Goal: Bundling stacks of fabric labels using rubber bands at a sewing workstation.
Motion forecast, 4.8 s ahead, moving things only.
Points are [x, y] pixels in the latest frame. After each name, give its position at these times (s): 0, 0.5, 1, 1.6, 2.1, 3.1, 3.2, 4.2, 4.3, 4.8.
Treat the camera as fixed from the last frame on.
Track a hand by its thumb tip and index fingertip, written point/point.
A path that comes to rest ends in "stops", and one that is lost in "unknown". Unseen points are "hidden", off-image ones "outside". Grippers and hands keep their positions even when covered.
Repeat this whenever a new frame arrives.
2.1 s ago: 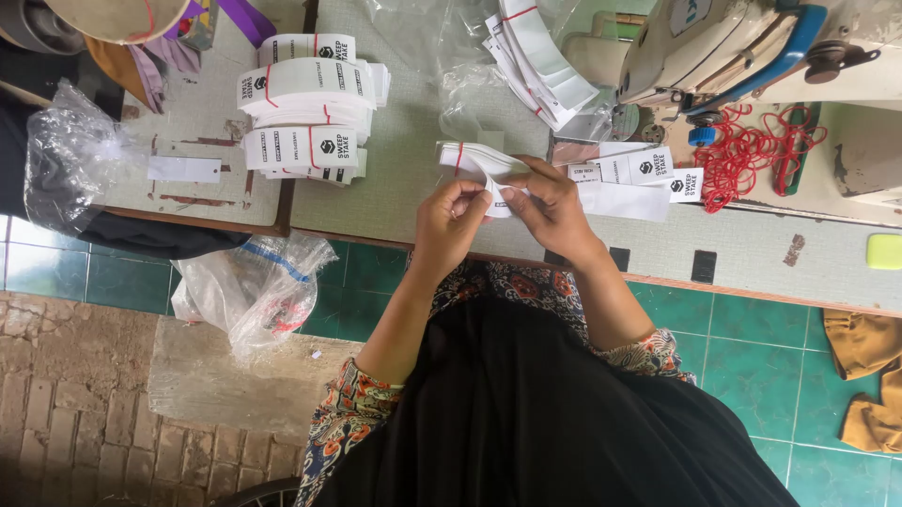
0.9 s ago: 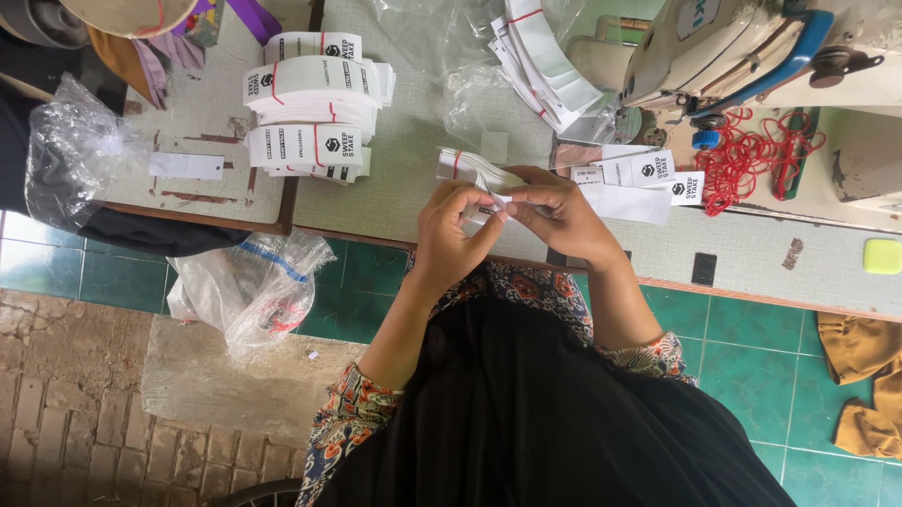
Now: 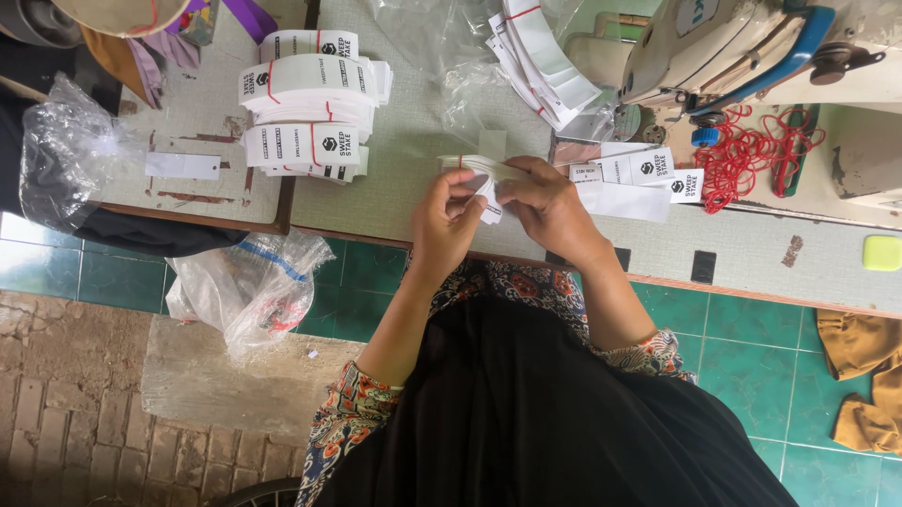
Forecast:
left hand: [482, 198]/[472, 177] [486, 192]/[486, 192] [487, 192]/[486, 194] [491, 196]/[491, 193] [495, 204]/[492, 182] [498, 207]/[493, 179] [497, 207]/[492, 179] [488, 202]/[489, 178] [490, 203]/[491, 179] [494, 198]/[495, 179]
right hand: [511, 192]/[499, 199] [503, 208]/[498, 199] [497, 222]/[496, 186] [511, 192]/[506, 191] [516, 193]/[504, 184] [507, 202]/[503, 186] [505, 205]/[502, 187] [496, 207]/[505, 192] [500, 202]/[508, 188] [515, 200]/[510, 197]

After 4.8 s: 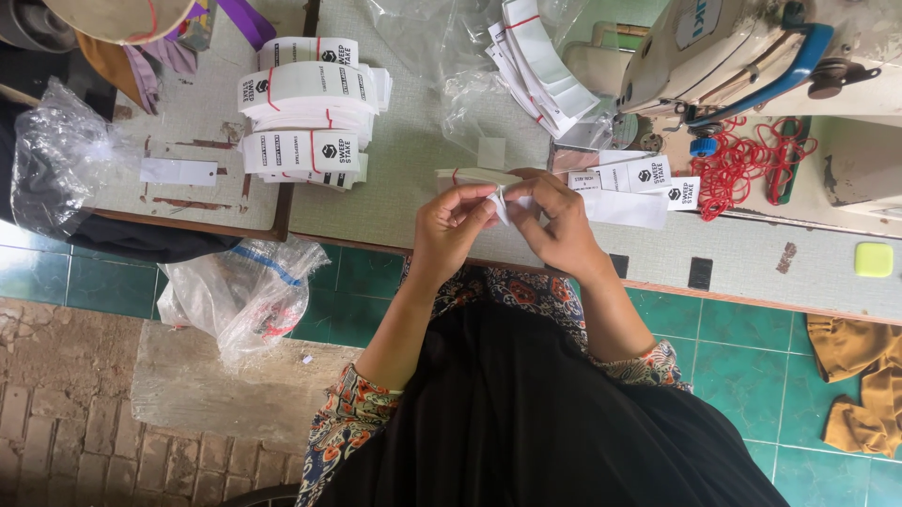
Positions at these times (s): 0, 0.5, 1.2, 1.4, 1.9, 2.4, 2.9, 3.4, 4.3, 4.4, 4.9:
stack of white fabric labels with red rubber band: [495, 184] [494, 186] [494, 195] [494, 191] [496, 193] [496, 164] [494, 171] stops
left hand: [493, 203]/[493, 184] [489, 207]/[492, 198] [493, 208]/[488, 198] [488, 204]/[488, 194] [491, 205]/[488, 191] [466, 201]/[464, 180] [485, 209]/[493, 198] [485, 205]/[484, 200] stops
right hand: [514, 205]/[508, 202] [502, 214]/[499, 203] [507, 203]/[500, 204] [496, 214]/[504, 205] [510, 204]/[502, 204] [524, 186]/[513, 183] [499, 201]/[495, 192] [503, 207]/[496, 198] stops

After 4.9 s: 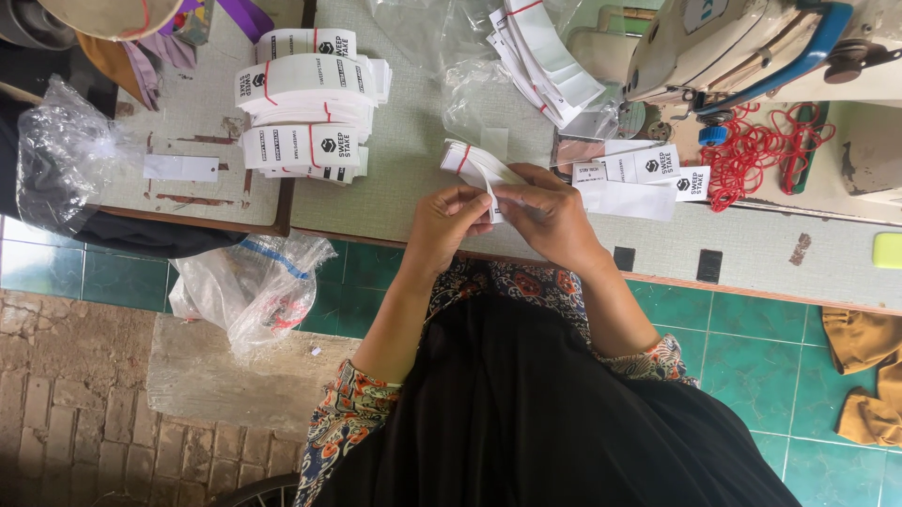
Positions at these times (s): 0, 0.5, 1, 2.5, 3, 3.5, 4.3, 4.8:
left hand: [490, 200]/[487, 197] [495, 201]/[492, 198] [488, 208]/[489, 201] [485, 204]/[470, 181] [478, 201]/[487, 191] [483, 206]/[487, 190] [483, 203]/[483, 194] [490, 210]/[490, 197]
right hand: [506, 204]/[491, 190] [500, 213]/[494, 198] [511, 204]/[498, 201] [505, 202]/[497, 193] [503, 207]/[494, 198] [501, 211]/[496, 198] [504, 206]/[508, 201] [495, 210]/[492, 203]

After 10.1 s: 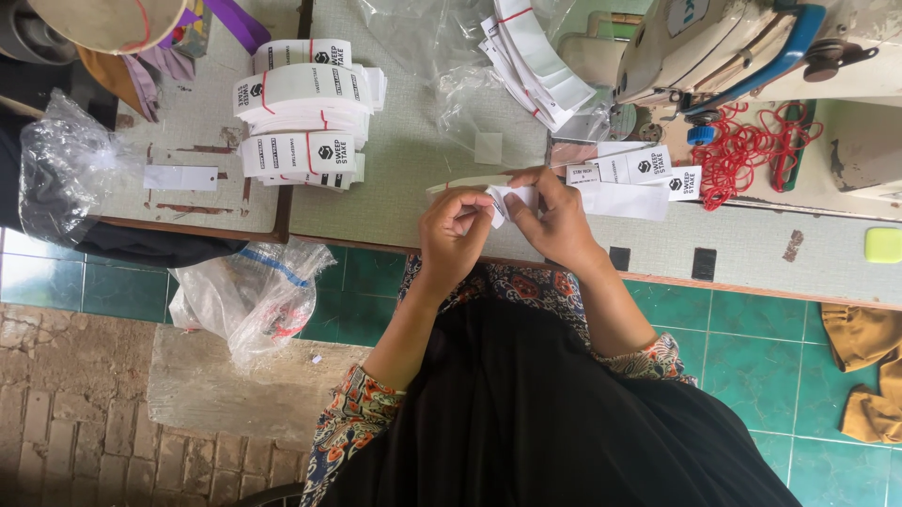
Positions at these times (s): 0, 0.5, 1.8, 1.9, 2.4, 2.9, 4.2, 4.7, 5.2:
right hand: [510, 197]/[511, 186] [503, 199]/[510, 192] [519, 199]/[504, 205] [521, 192]/[505, 193] [505, 200]/[497, 197] [500, 206]/[494, 202] [502, 213]/[494, 205] [495, 218]/[495, 205] [500, 212]/[498, 202]

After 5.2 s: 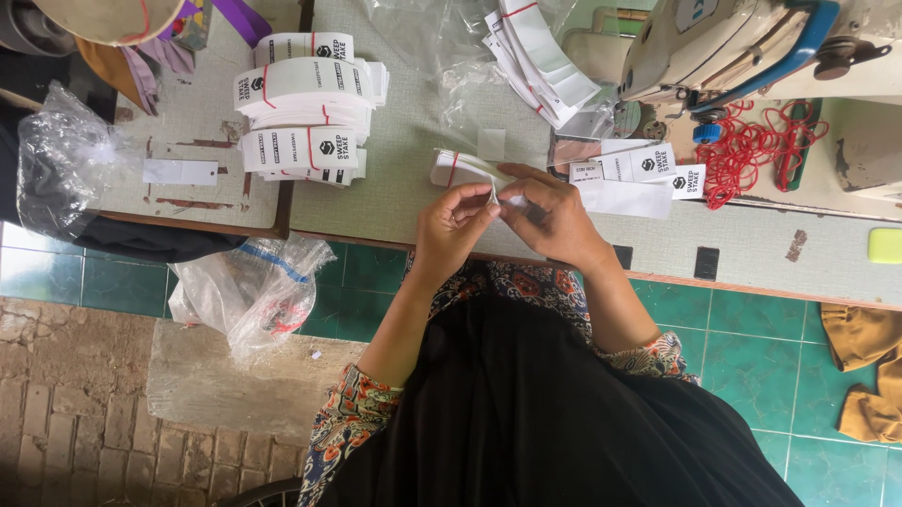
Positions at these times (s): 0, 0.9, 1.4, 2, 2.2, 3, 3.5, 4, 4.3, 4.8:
right hand: [501, 209]/[499, 198] [501, 204]/[499, 200] [500, 202]/[499, 199] [497, 213]/[496, 196] [502, 202]/[500, 180] [494, 219]/[496, 205] [501, 208]/[497, 200] [501, 209]/[499, 203] [507, 205]/[501, 193] [498, 215]/[496, 205]

